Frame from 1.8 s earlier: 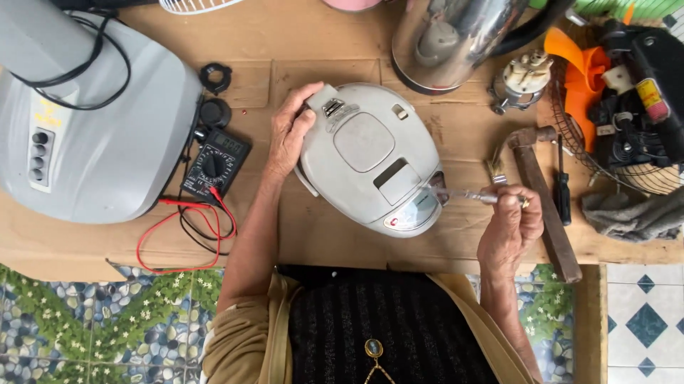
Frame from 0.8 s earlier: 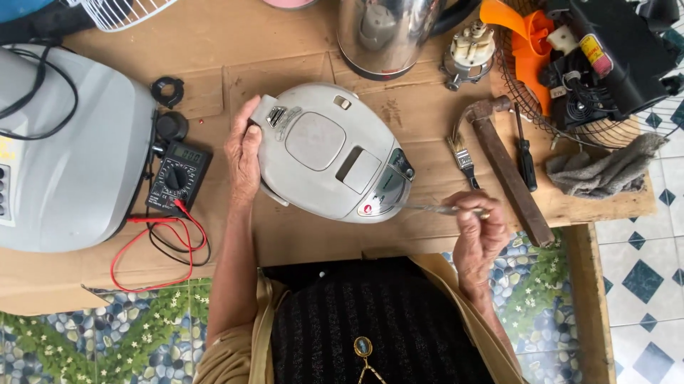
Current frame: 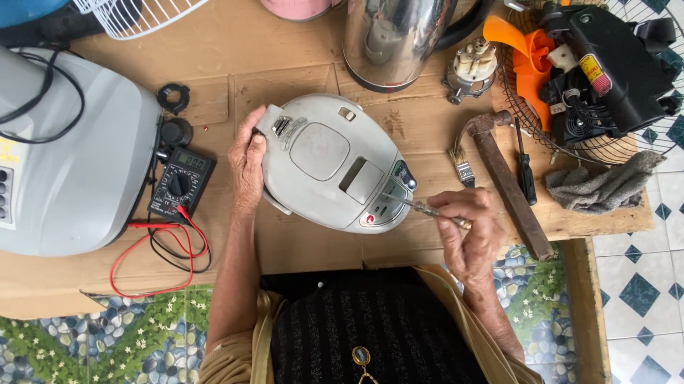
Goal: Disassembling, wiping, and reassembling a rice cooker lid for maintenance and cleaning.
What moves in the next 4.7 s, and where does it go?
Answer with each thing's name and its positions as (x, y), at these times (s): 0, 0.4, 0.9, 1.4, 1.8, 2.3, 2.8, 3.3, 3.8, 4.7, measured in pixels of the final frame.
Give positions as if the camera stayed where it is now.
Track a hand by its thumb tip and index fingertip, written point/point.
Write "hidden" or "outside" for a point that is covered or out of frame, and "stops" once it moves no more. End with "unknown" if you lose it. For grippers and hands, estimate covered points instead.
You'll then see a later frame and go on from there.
small white rice cooker with hinged lid: (333, 163) (334, 164) (335, 167) (332, 169) (332, 170) (333, 168) (329, 165) (316, 141) (303, 108) (298, 95)
slim metal screwdriver: (429, 210) (444, 190) (380, 148) (350, 148) (349, 154) (434, 147) (408, 149) (392, 150) (408, 141) hidden
left hand: (260, 134)/(264, 107) (261, 135)/(265, 107) (259, 139)/(265, 112) (260, 140)/(265, 111) (260, 140)/(265, 112) (327, 183)/(315, 156) (374, 193)/(356, 173) (363, 163)/(349, 136) (353, 116)/(347, 91) (325, 66)/(331, 56)
right hand: (435, 218)/(434, 214) (462, 192)/(458, 187) (385, 122)/(383, 118) (345, 131)/(341, 124) (344, 155)/(340, 147) (429, 131)/(422, 124) (411, 194)/(418, 170) (386, 168)/(391, 142) (376, 116)/(382, 93) (378, 114)/(379, 98)

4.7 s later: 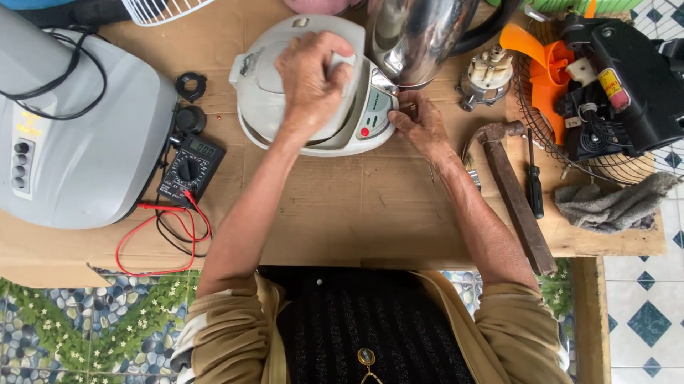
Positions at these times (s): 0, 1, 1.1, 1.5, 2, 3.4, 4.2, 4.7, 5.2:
small white rice cooker with hinged lid: (315, 91) (315, 93) (315, 93) (317, 91) (318, 90) (318, 93) (319, 102) (305, 131) (273, 129)
slim metal screwdriver: hidden hidden hidden hidden hidden hidden (417, 159) (400, 137) hidden
left hand: (343, 63)/(349, 55) (284, 14)/outside (270, 10)/outside (242, 6)/outside outside (340, 82)/(355, 69) (262, 142)/(235, 132) (252, 194)/(264, 193) (287, 196)/(276, 182)
right hand: (392, 116)/(394, 101) (390, 115)/(395, 110) (391, 115)/(395, 110) (390, 115)/(395, 110) (391, 115)/(396, 112) (389, 118)/(394, 116) (390, 127)/(390, 115) (373, 90)/(365, 81) (331, 84)/(333, 96)

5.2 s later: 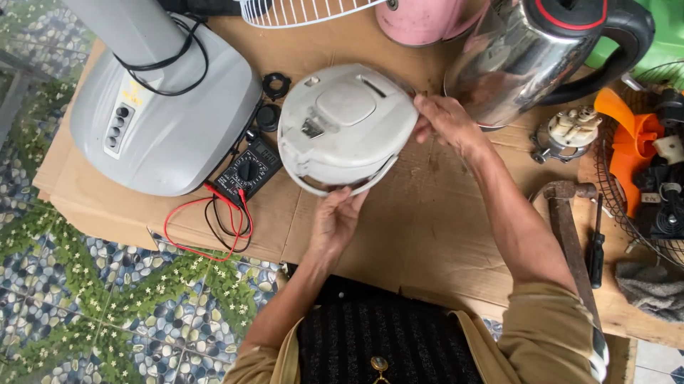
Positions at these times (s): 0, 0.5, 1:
small white rice cooker with hinged lid: (347, 128) (345, 103) (341, 40)
left hand: (349, 194)/(340, 178) (379, 162)/(386, 160) (367, 87)/(378, 88)
right hand: (417, 98)/(413, 109) (396, 68)/(394, 68) (405, 106)/(409, 107)

